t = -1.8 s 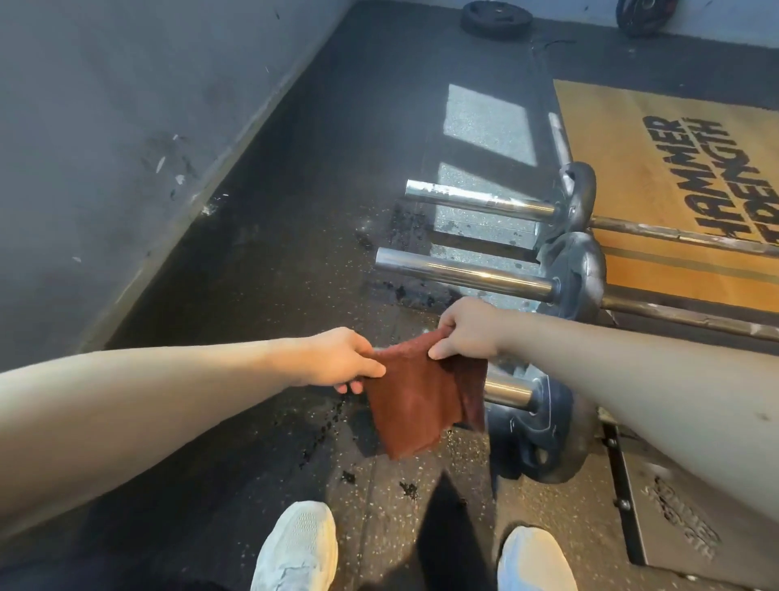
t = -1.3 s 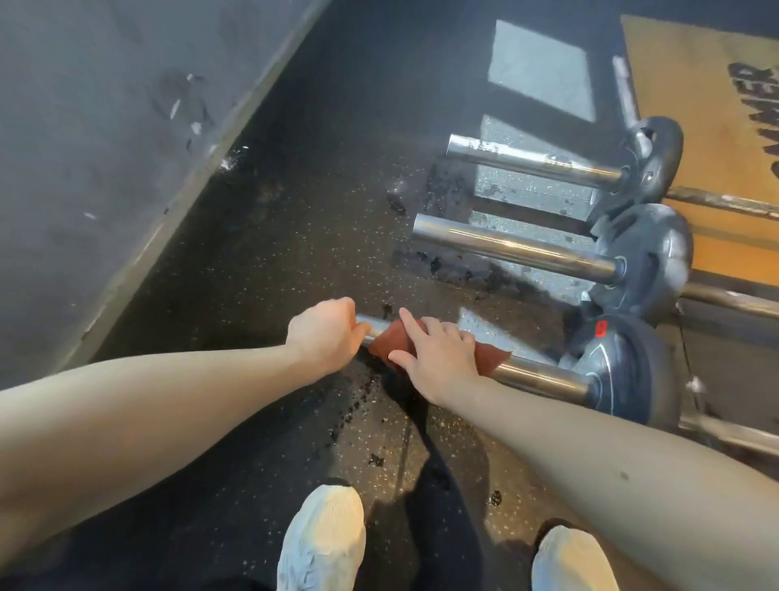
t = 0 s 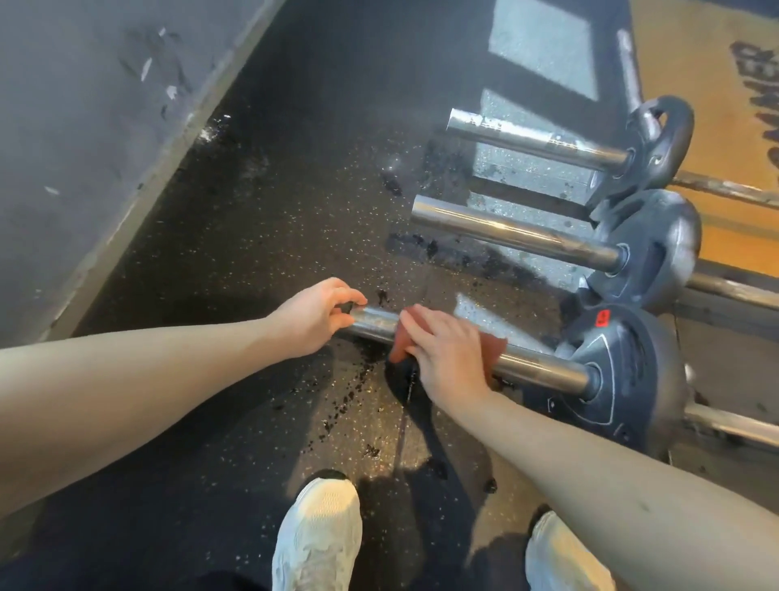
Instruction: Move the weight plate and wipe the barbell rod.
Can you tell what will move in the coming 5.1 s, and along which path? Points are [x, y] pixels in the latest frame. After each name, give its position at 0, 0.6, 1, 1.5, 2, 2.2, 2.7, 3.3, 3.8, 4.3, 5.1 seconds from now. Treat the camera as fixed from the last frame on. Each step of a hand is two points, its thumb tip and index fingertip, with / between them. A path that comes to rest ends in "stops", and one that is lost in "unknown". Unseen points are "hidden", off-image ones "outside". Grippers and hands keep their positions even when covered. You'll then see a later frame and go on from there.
reddish-brown cloth: [481, 345] [510, 356] [538, 364] [527, 361] [487, 353] [495, 349] [488, 347] [520, 356] [434, 331] [545, 355] [554, 355]
steel barbell: [548, 370] [574, 378] [506, 360] [575, 381] [559, 373] [565, 374] [575, 375] [471, 350] [558, 373] [489, 352] [503, 357]
left hand: [349, 317]/[364, 298] [357, 329]/[371, 306] [360, 330]/[370, 308] [359, 330]/[370, 311] [374, 323]/[374, 304] [382, 322]/[377, 306] [383, 307]/[374, 311] [377, 308]/[370, 301] [358, 322]/[364, 300] [380, 319]/[377, 308] [372, 306]/[369, 303]
right hand: [412, 347]/[404, 315] [458, 356]/[469, 320] [549, 369]/[551, 348] [479, 363]/[471, 335] [428, 360]/[425, 318] [460, 364]/[450, 328] [461, 362]/[481, 326] [517, 379]/[510, 345] [395, 347]/[379, 306] [528, 377]/[524, 346] [540, 385]/[545, 354]

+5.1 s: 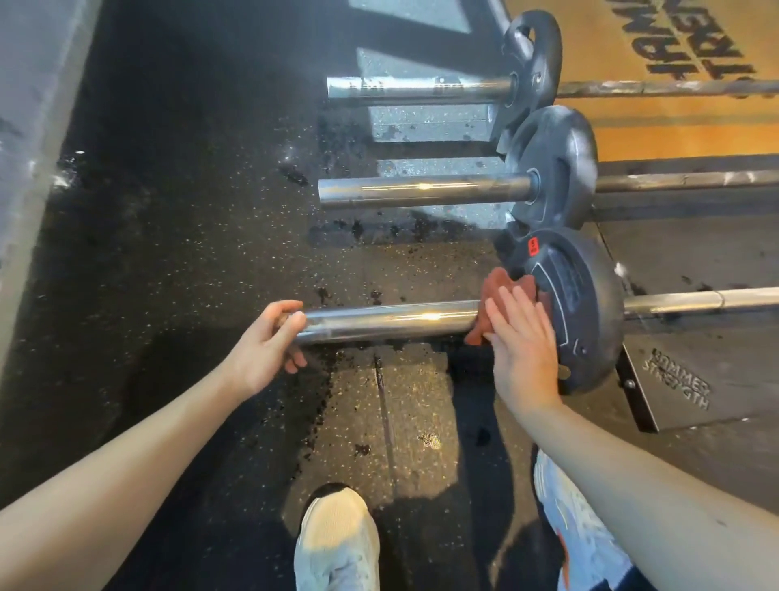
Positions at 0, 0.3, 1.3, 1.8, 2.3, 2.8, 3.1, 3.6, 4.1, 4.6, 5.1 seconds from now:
reddish-brown cloth: [499, 296] [389, 315] [476, 305] [504, 296] [430, 311] [502, 301] [415, 309] [447, 307] [503, 298] [474, 304] [388, 305]
steel barbell: [450, 317] [493, 313] [525, 311] [457, 318] [509, 311] [451, 318] [505, 313] [509, 307] [448, 316] [429, 315] [509, 309]
left hand: [305, 312]/[305, 308] [293, 327]/[299, 306] [313, 293]/[316, 331] [312, 302]/[314, 309] [304, 308]/[312, 320] [305, 290]/[311, 312] [310, 310]/[313, 312] [310, 296]/[307, 313] [314, 313]/[315, 301] [328, 309]/[315, 311] [329, 300]/[312, 313]
right hand: [495, 329]/[491, 299] [346, 338]/[327, 304] [437, 333]/[431, 299] [502, 327]/[497, 297] [380, 342]/[367, 311] [498, 322]/[495, 298] [382, 333]/[368, 310] [405, 325]/[393, 300] [494, 324]/[484, 302] [472, 318]/[459, 302] [396, 330]/[384, 311]

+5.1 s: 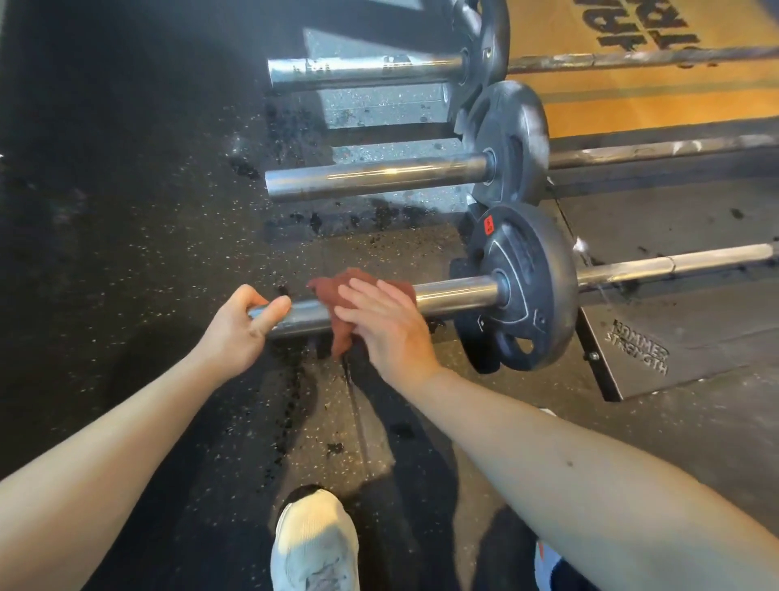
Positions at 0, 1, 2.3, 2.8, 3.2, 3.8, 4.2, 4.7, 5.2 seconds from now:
reddish-brown cloth: [347, 299] [418, 305] [326, 327] [286, 313] [282, 326] [279, 318] [339, 315] [330, 319] [482, 298]
steel barbell: [469, 294] [380, 309] [469, 298] stops
left hand: [285, 298]/[270, 313] [245, 317]/[248, 314] [324, 338]/[311, 294] [274, 298]/[271, 304] [270, 297]/[256, 305] [276, 299]/[268, 300] [357, 343]/[339, 295] [341, 338]/[321, 293] [490, 315]/[475, 285]
right hand: [358, 324]/[343, 306] [431, 319]/[411, 277] [369, 327]/[373, 273] [366, 327]/[349, 294] [532, 273]/[528, 226] [529, 280]/[521, 240] [525, 278]/[516, 245] stops

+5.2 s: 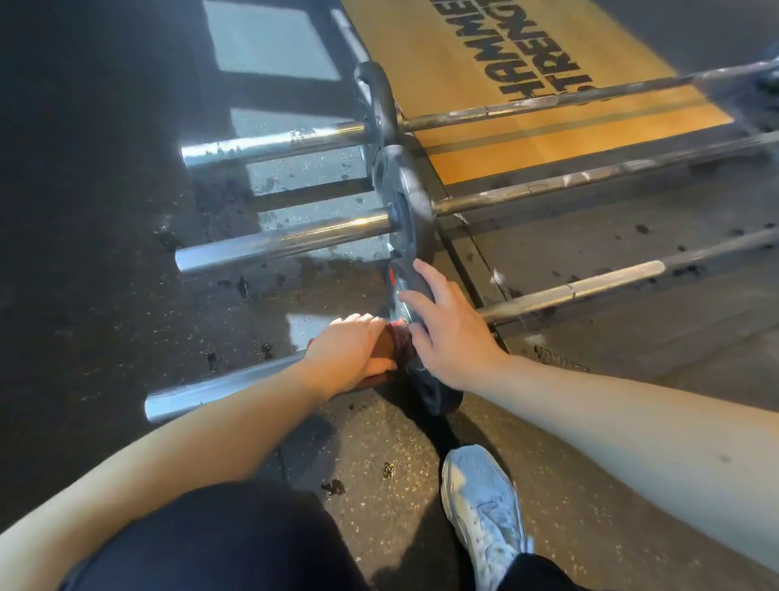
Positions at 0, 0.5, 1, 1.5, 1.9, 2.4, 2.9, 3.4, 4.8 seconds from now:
reddish-brown cloth: [389, 347] [276, 385] [456, 277] [497, 293] [485, 344] [478, 378] [455, 366] [408, 382] [429, 315]
black weight plate with red label: [420, 341] [420, 341] [420, 341] [420, 341] [420, 341] [423, 339] [408, 337] [366, 346] [372, 357]
steel barbell: [505, 311] [505, 311] [505, 311] [505, 311] [505, 311] [530, 309] [505, 304] [484, 310] [514, 314]
left hand: [397, 363]/[384, 334] [289, 369]/[275, 366] [438, 226]/[440, 243] [446, 284]/[419, 265] [340, 384]/[337, 325] [322, 387]/[336, 347] [316, 377]/[334, 340] [314, 385]/[329, 338] [399, 384]/[386, 280]
right hand: [412, 323]/[401, 297] [416, 329]/[408, 276] [475, 242]/[452, 240] [504, 270]/[503, 275] [472, 305]/[475, 326] [407, 342]/[415, 254] [391, 328]/[393, 256] [337, 341]/[379, 261] [420, 355]/[400, 313]

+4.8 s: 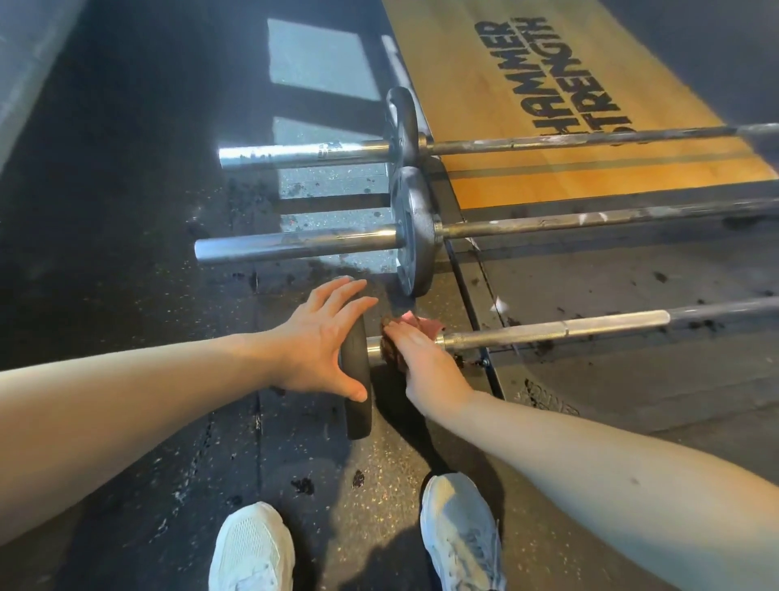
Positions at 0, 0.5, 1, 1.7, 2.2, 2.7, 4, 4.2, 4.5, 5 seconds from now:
reddish-brown cloth: [414, 331] [419, 370] [409, 411] [412, 391] [401, 394] [434, 331] [428, 427] [416, 400] [426, 412] [435, 405]
black weight plate with red label: [355, 363] [356, 396] [365, 445] [360, 420] [350, 372] [352, 363] [366, 468] [367, 472] [373, 469] [355, 422]
steel barbell: [475, 339] [481, 376] [454, 430] [497, 394] [472, 356] [491, 343] [525, 421] [478, 438] [542, 416] [496, 393]
left hand: [369, 392]/[374, 292] [362, 417]/[353, 312] [381, 523]/[364, 395] [374, 475]/[356, 350] [369, 399]/[350, 290] [370, 387]/[349, 283] [391, 510]/[373, 390] [393, 528]/[374, 415] [396, 529]/[382, 414] [367, 398]/[361, 322]
right hand: [400, 369]/[387, 325] [407, 416]/[387, 371] [395, 396]/[390, 389] [430, 422]/[401, 384] [404, 410]/[390, 381] [432, 353]/[422, 318] [446, 423]/[422, 401] [412, 398]/[413, 396] [423, 399]/[411, 389] [444, 440]/[431, 416]

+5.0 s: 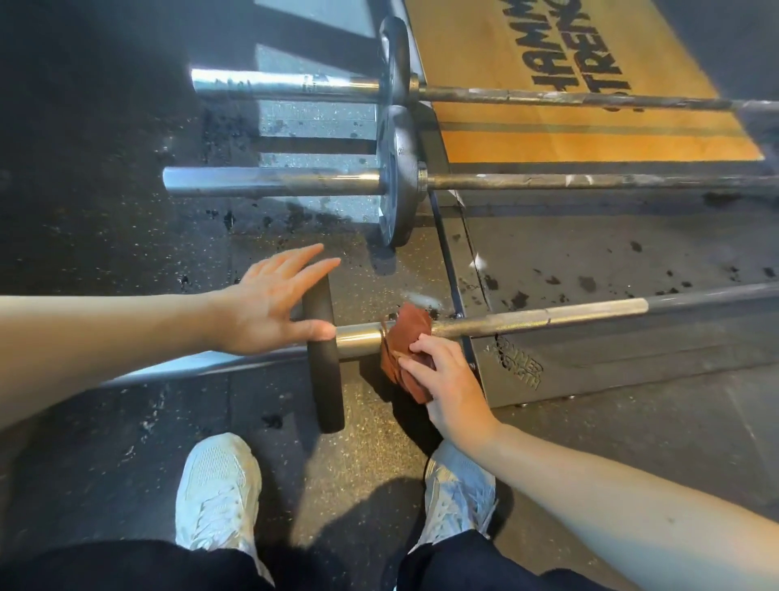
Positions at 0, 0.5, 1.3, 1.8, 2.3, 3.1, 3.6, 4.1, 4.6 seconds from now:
reddish-brown cloth: [405, 347] [390, 295] [415, 316] [366, 264] [265, 217] [133, 312] [253, 271] [339, 311] [346, 340]
black weight plate with red label: [323, 351] [318, 289] [310, 284] [290, 301] [275, 307] [275, 307] [275, 307] [296, 297] [305, 297]
steel barbell: [463, 328] [465, 281] [485, 277] [336, 291] [351, 296] [349, 294] [360, 301] [461, 286] [423, 287]
left hand: [336, 327]/[336, 258] [337, 339]/[320, 219] [328, 317]/[323, 206] [311, 312]/[305, 218] [170, 303]/[161, 250] [99, 300]/[98, 316] [129, 297]/[111, 309] [179, 331]/[182, 298] [179, 319]/[193, 294]
right hand: [411, 379]/[401, 358] [401, 309]/[391, 291] [422, 317]/[411, 302] [364, 254]/[354, 237] [253, 205]/[233, 170] [155, 327]/[135, 310] [267, 241]/[226, 230] [277, 257]/[346, 267] [287, 276]/[293, 205]

